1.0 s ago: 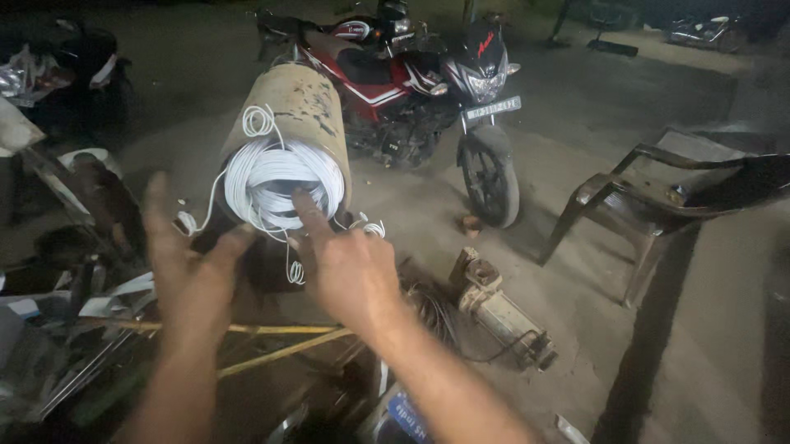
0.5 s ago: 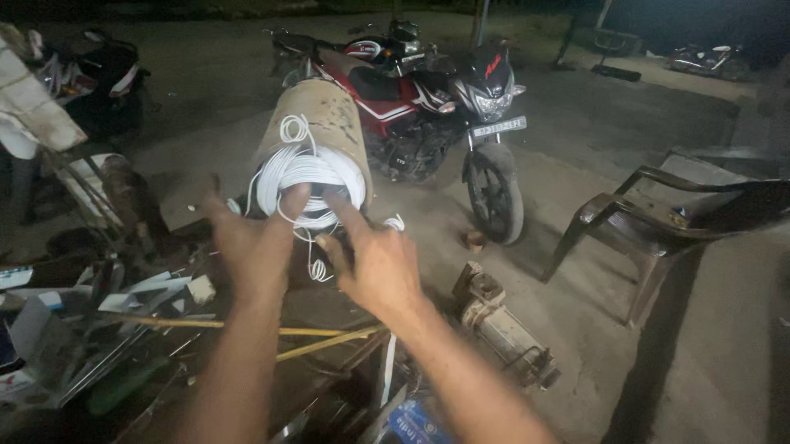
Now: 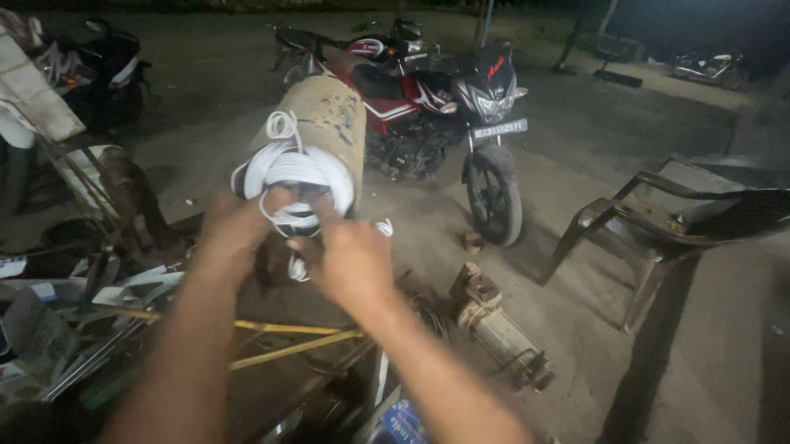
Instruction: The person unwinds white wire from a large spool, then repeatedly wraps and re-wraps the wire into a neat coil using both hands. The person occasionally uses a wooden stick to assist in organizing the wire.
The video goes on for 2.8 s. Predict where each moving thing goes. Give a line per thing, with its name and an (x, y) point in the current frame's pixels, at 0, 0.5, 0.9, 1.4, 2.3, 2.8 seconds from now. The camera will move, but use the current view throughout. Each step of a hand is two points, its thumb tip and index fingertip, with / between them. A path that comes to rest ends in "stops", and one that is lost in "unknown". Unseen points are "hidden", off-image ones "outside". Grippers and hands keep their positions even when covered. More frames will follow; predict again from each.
beige metal cylinder with white wire windings: (306, 154) (300, 156) (301, 158) (298, 155) (288, 140) (289, 159)
left hand: (286, 195)/(284, 179) (279, 184)/(244, 167) (280, 193)/(221, 164) (272, 201)/(232, 184) (258, 177)/(216, 155) (276, 196)/(222, 166)
right hand: (291, 242)/(308, 194) (295, 246)/(299, 199) (287, 251)/(290, 205) (282, 241)/(278, 206) (304, 224)/(294, 191) (348, 244)/(366, 242)

